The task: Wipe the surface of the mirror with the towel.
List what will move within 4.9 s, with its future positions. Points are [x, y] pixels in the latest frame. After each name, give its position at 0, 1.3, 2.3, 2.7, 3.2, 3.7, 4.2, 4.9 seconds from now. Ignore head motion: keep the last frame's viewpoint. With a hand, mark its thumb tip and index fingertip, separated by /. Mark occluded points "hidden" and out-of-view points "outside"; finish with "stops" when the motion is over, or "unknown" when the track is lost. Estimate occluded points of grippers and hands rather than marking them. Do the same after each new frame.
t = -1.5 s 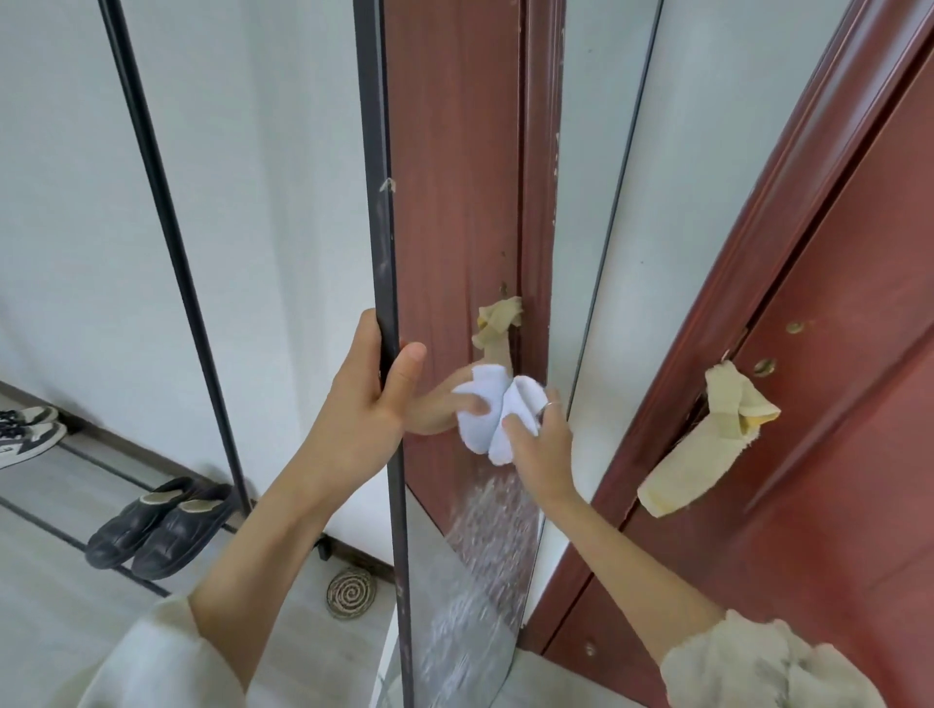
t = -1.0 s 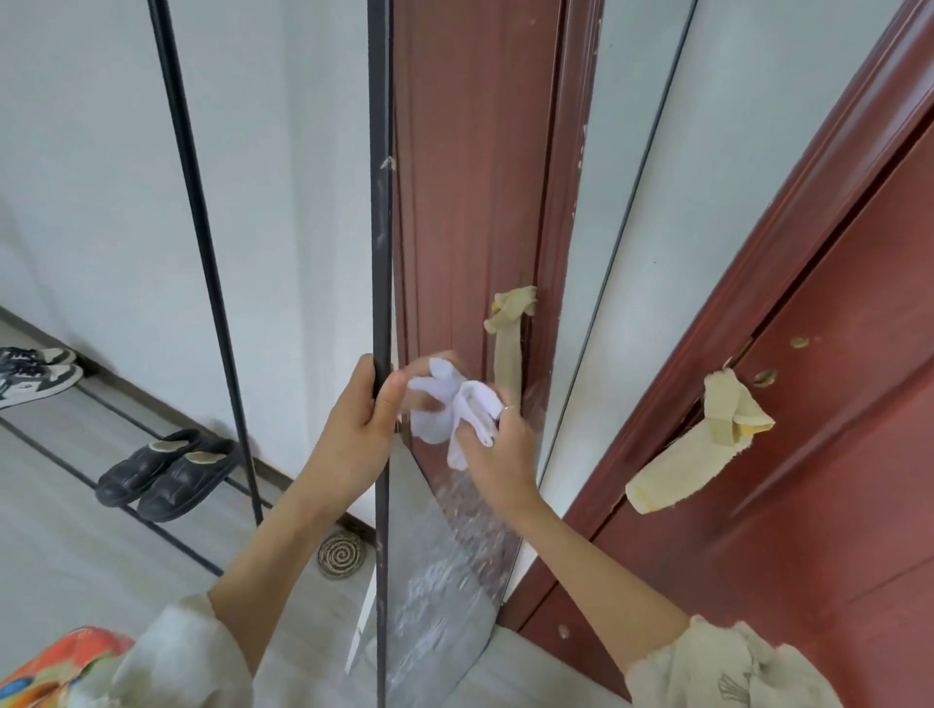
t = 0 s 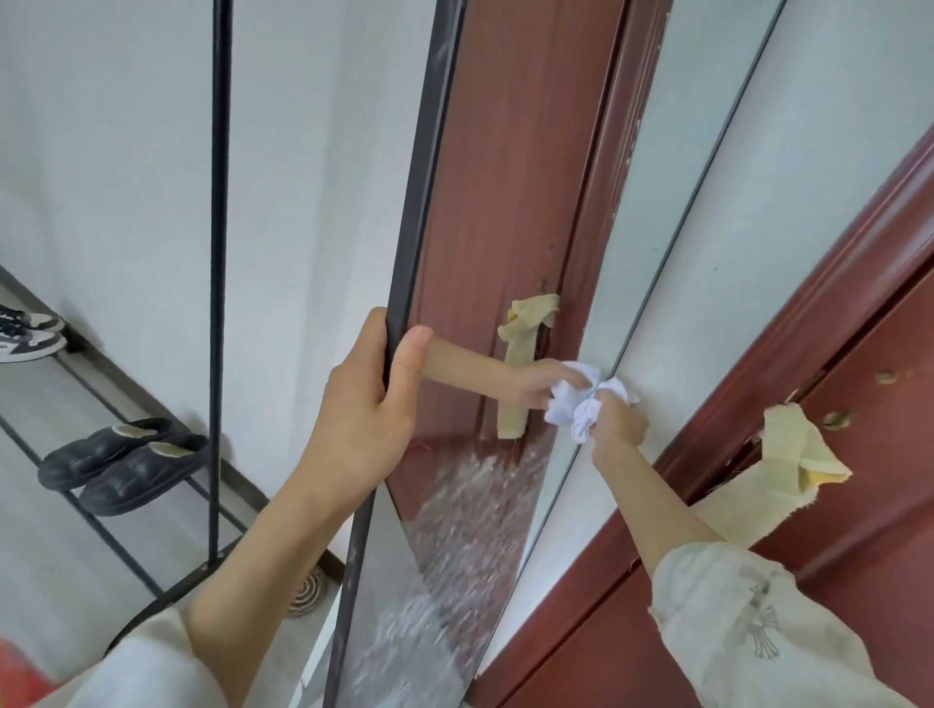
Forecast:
white towel: [598, 409] [595, 375] [502, 498] [514, 429] [509, 412] [453, 513] [400, 537] [419, 543]
left hand: [423, 322]/[411, 342] [424, 325]/[426, 356] [416, 321]/[418, 357] [423, 323]/[420, 360] [426, 323]/[421, 360] [429, 322]/[423, 362] [420, 316]/[414, 355] [392, 450]/[390, 485]
right hand: [594, 400]/[595, 400] [596, 364]/[600, 350] [507, 484]/[506, 478] [520, 416]/[524, 406] [516, 399]/[518, 388] [464, 497]/[461, 488] [415, 510]/[421, 524] [407, 519]/[424, 518]

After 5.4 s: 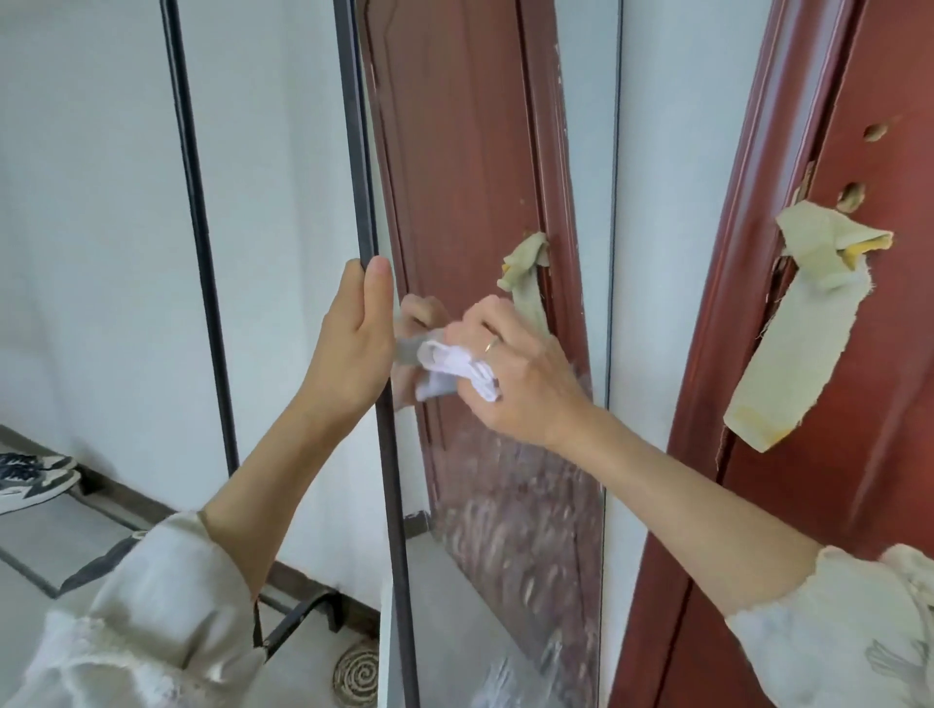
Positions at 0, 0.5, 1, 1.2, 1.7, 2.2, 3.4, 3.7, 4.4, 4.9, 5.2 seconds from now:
white towel: [458, 366] [444, 508] [448, 513] [462, 522] [467, 387] [557, 394] [540, 325] [517, 353] [578, 269] [514, 254] [453, 416]
left hand: [377, 252]/[382, 303] [390, 348]/[408, 392] [399, 370]/[404, 404] [396, 376]/[403, 407] [399, 380]/[402, 422] [406, 388]/[409, 437] [402, 389]/[398, 433] [405, 388]/[404, 422] [408, 390]/[408, 439] [408, 390]/[395, 441] [401, 388]/[417, 432]
right hand: [463, 360]/[443, 329] [471, 507]/[427, 500] [462, 515]/[430, 512] [481, 515]/[441, 523] [447, 381]/[435, 362] [548, 382]/[552, 363] [543, 343]/[537, 315] [544, 370]/[547, 326] [585, 277]/[631, 238] [522, 234]/[538, 214] [465, 412]/[446, 386]

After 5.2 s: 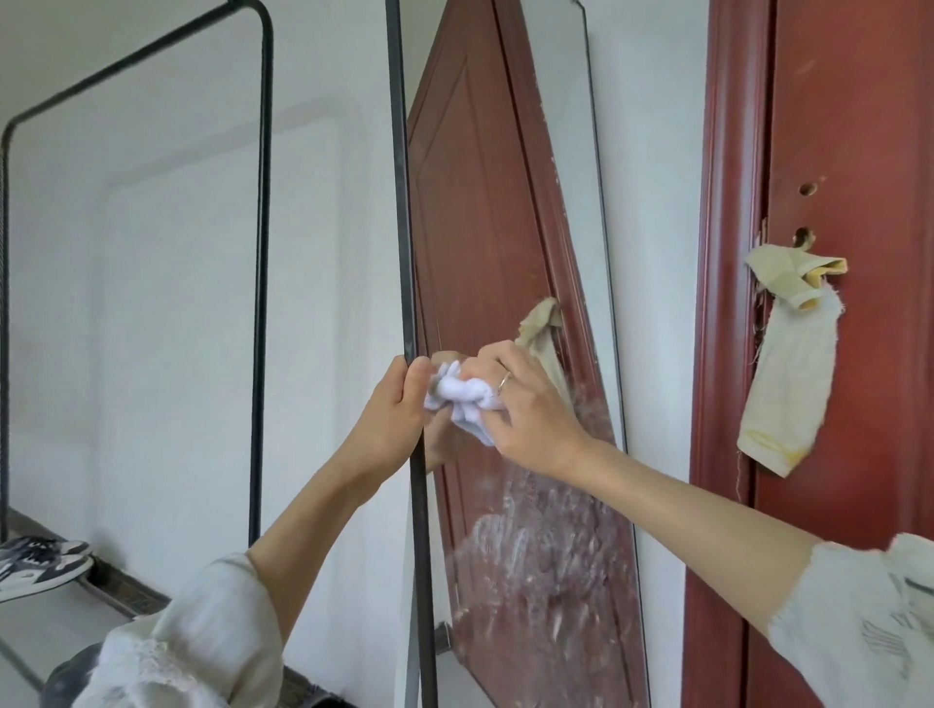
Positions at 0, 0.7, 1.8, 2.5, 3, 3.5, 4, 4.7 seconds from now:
white towel: [468, 399] [485, 433] [580, 298] [510, 523] [577, 348] [564, 548] [548, 280] [596, 337]
left hand: [424, 353]/[437, 388] [425, 353]/[423, 393] [422, 354]/[415, 396] [419, 354]/[427, 386] [421, 354]/[430, 392] [421, 355]/[437, 376] [425, 353]/[424, 395] [427, 353]/[422, 395]
right hand: [480, 396]/[463, 370] [475, 425]/[454, 411] [585, 296]/[571, 279] [511, 522]/[484, 518] [585, 348]/[561, 327] [557, 542]/[532, 529] [547, 277]/[553, 262] [595, 335]/[614, 323]

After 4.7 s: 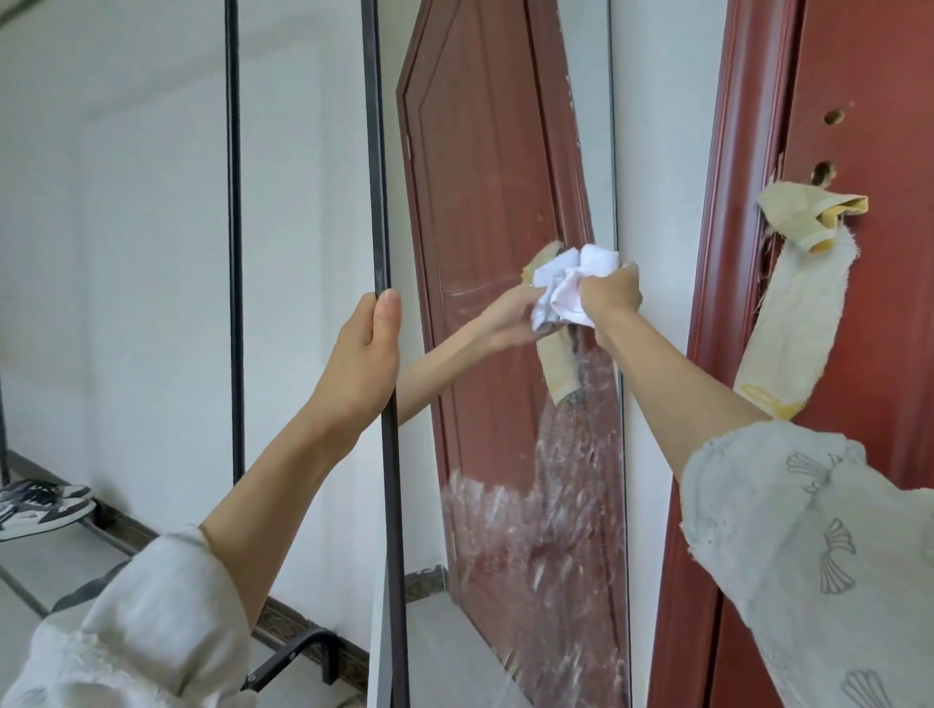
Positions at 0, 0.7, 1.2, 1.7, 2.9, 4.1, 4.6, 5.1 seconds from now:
white towel: [585, 282] [446, 336] [579, 279] [496, 456] [583, 456] [627, 320] [606, 427] [609, 390]
left hand: [388, 285]/[382, 331] [385, 285]/[416, 310] [387, 288]/[395, 322] [381, 291]/[390, 335] [383, 298]/[393, 350] [489, 335]/[483, 343] unknown
right hand: [583, 279]/[605, 267] [451, 339]/[426, 307] [574, 283]/[573, 262] [494, 462]/[468, 450] [592, 447]/[564, 456] [657, 327]/[645, 307] [620, 440]/[613, 420] [622, 395]/[614, 373]

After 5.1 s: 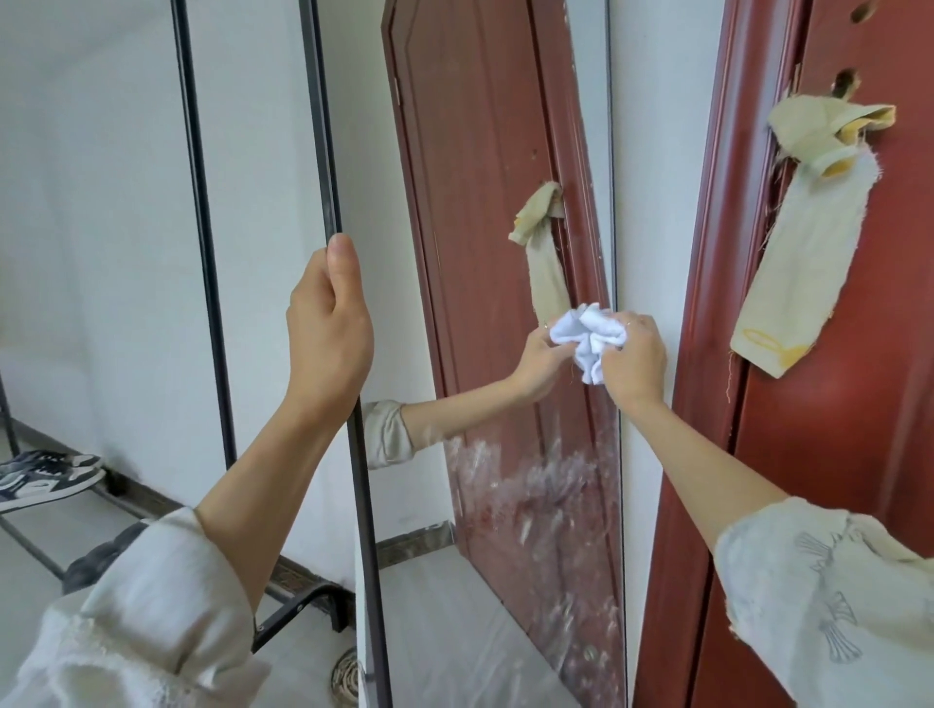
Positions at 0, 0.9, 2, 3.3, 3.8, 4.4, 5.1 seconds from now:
white towel: [600, 340] [571, 402] [545, 616] [507, 516] [446, 588] [405, 551] [461, 562]
left hand: [570, 362]/[576, 335] [341, 309]/[358, 344] [340, 307]/[361, 343] [347, 320]/[370, 343] [349, 320]/[376, 316] [349, 328]/[348, 303] [360, 560]/[387, 572]
right hand: [614, 345]/[605, 323] [574, 399]/[557, 386] [561, 605]/[532, 606] [519, 506]/[509, 483] [468, 586]/[448, 565] [424, 548]/[413, 546] [492, 547]/[459, 517]

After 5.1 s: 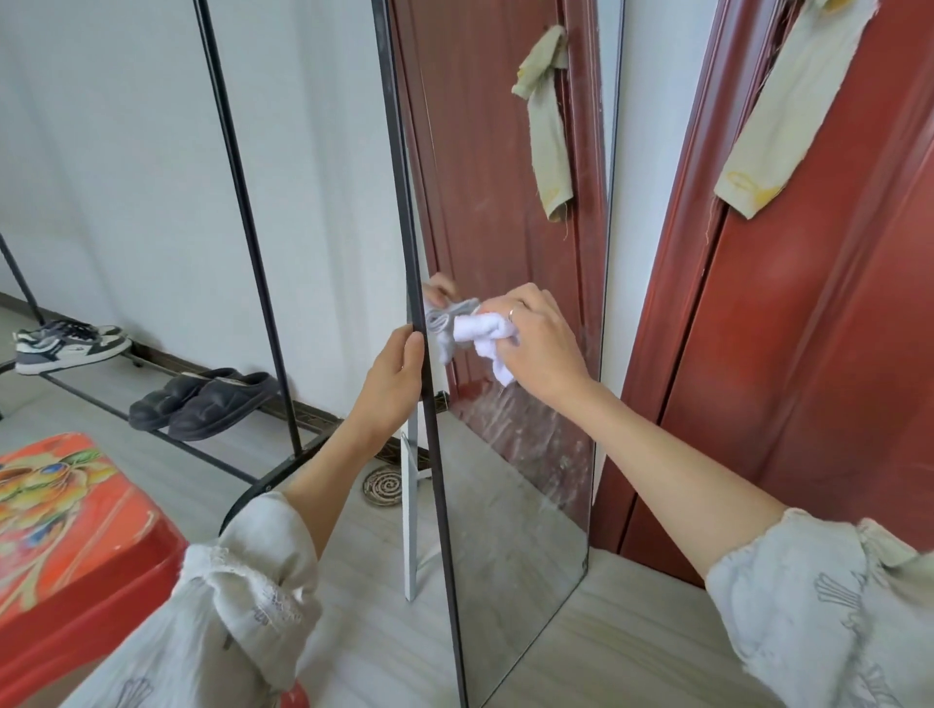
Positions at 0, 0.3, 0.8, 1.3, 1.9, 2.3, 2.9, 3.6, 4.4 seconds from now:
white towel: [487, 340] [457, 447] [517, 306] [525, 439] [539, 491] [550, 353] [582, 352] [603, 374] [606, 347]
left hand: [418, 327]/[435, 343] [431, 336]/[431, 356] [438, 358]/[435, 369] [440, 359]/[425, 381] [436, 359]/[422, 383] [437, 367]/[437, 381] [435, 372]/[436, 387] [439, 373]/[438, 384] [444, 375]/[437, 388]
right hand: [511, 327]/[486, 310] [474, 453]/[455, 433] [531, 311]/[515, 284] [538, 434]/[524, 414] [553, 486]/[534, 472] [565, 359]/[556, 334] [595, 356]/[592, 333] [616, 374]/[615, 355] [613, 342]/[625, 331]

